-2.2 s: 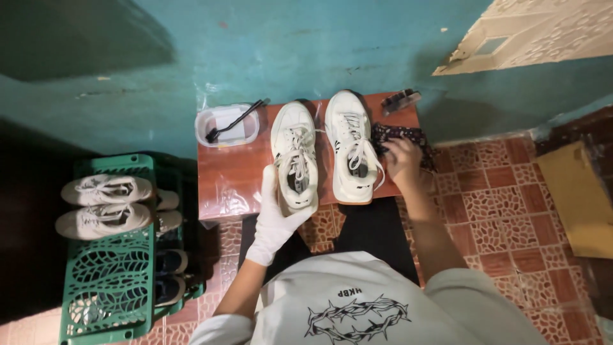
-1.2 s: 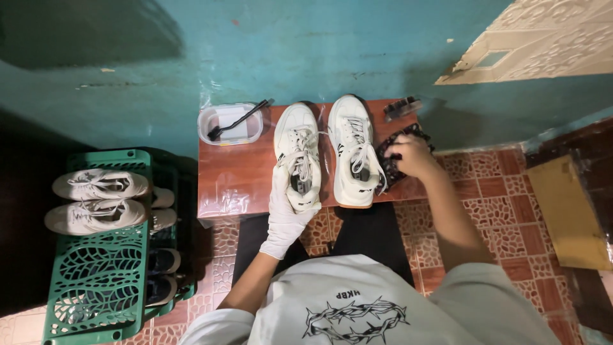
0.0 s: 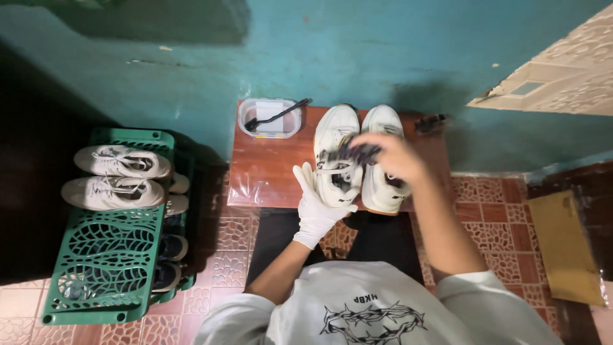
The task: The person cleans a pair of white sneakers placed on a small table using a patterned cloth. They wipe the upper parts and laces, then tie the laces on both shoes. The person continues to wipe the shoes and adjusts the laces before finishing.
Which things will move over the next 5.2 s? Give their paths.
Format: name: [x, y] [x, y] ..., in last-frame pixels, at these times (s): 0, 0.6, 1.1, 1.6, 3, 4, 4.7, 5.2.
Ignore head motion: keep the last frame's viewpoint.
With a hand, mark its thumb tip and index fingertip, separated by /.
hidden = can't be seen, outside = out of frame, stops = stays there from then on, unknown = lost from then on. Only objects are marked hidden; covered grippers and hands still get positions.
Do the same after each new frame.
white sneaker: [337, 155] [337, 142] [340, 156] [350, 151] [354, 152] [356, 149] [355, 151] [349, 155]
dark floral patterned cloth: [352, 153] [340, 161] [535, 125] [420, 167] [440, 134] [437, 200] [433, 173] [443, 179]
left hand: [359, 213]/[293, 170] [280, 169]/[303, 172] [353, 209]/[341, 195] [365, 204]/[354, 179] [385, 186]/[378, 155] [399, 201]/[394, 165] [350, 168]/[314, 140] [347, 174]/[311, 158]
right hand: [381, 160]/[353, 144] [341, 191]/[321, 186] [533, 137]/[545, 125] [409, 169]/[408, 166] [407, 132]/[404, 147] [454, 181]/[441, 182] [444, 170]/[456, 155] [412, 176]/[418, 164]

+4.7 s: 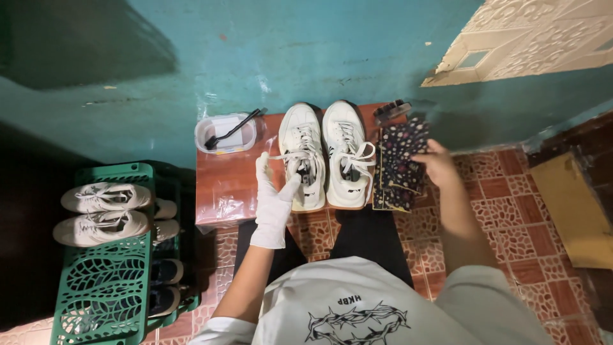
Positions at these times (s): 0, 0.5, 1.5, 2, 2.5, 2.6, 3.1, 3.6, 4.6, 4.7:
white sneaker: [302, 155] [304, 159] [294, 128] [292, 126] [293, 122] [293, 122] [294, 118] stops
white sneaker: [347, 154] [347, 158] [345, 125] [342, 117] stops
dark floral patterned cloth: [400, 163] [398, 168] [398, 168] [398, 168] [395, 164] [403, 168] [292, 178] [316, 176] [365, 168] [325, 166]
left hand: [298, 174]/[261, 152] [300, 179]/[270, 169] [302, 178]/[271, 146] [295, 174]/[266, 146] [287, 163]/[284, 153] [268, 147]/[295, 146] [299, 155]/[284, 145] [312, 171]/[287, 143] [321, 179]/[274, 145] [317, 184]/[278, 152]
right hand: [412, 157]/[423, 140] [369, 170]/[378, 157] [350, 179]/[362, 142] [395, 154]/[415, 134] [404, 165]/[418, 158] [411, 161]/[421, 159] [301, 199]/[298, 173] [323, 172]/[326, 161] [364, 187]/[375, 154] [333, 186]/[340, 162]

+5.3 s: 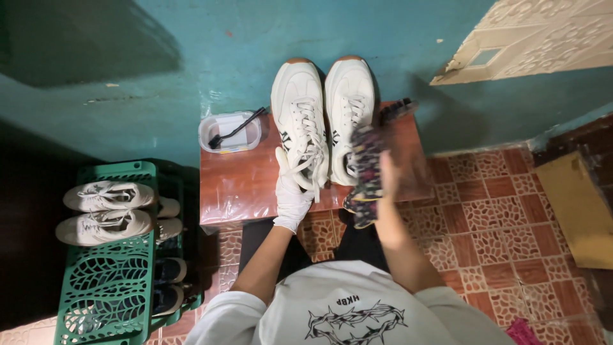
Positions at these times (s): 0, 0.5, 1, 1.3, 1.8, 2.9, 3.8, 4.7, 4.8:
dark floral patterned cloth: [366, 175] [343, 121] [412, 83] [373, 91] [367, 69] [387, 134] [389, 163] [398, 177] [424, 174]
left hand: [327, 180]/[277, 145] [322, 182]/[279, 149] [323, 179]/[277, 147] [323, 179]/[276, 147] [323, 178]/[278, 147] [320, 177]/[281, 149] [282, 153]/[309, 147] [325, 178]/[280, 148] [327, 180]/[281, 149]
right hand: [375, 154]/[373, 151] [337, 135]/[345, 106] [418, 81]/[437, 72] [376, 94]/[381, 85] [370, 92]/[370, 77] [399, 129]/[400, 125] [414, 153]/[406, 138] [422, 168]/[423, 163] [447, 163]/[449, 157]

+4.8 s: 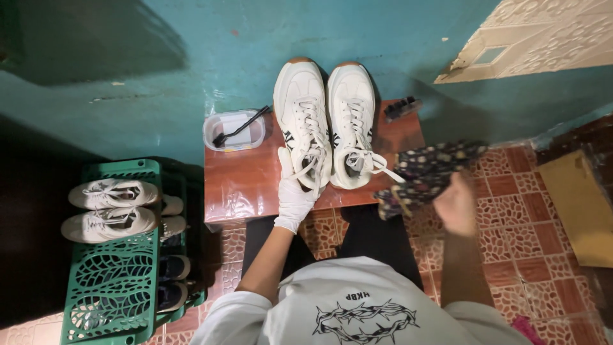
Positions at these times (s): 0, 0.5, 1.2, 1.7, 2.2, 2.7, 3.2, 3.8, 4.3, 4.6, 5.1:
dark floral patterned cloth: [426, 176] [391, 170] stops
left hand: [329, 181]/[283, 149] [304, 202]/[267, 155] [372, 173]/[357, 147] [368, 173]/[351, 157] [364, 155]/[345, 120] [350, 165]/[327, 128] [345, 182]/[320, 160] [312, 165]/[313, 146] [311, 148]/[305, 114] [303, 139]/[287, 95] [294, 133]/[283, 89]
right hand: [450, 165]/[452, 158] [398, 150]/[409, 135] [367, 152]/[367, 144] [375, 140]/[375, 138] [365, 130]/[365, 129] [366, 110]/[375, 88] [379, 119]/[383, 87] [332, 156]/[333, 150] [318, 166]/[336, 167] [331, 159]/[337, 158] [348, 164]/[350, 164]

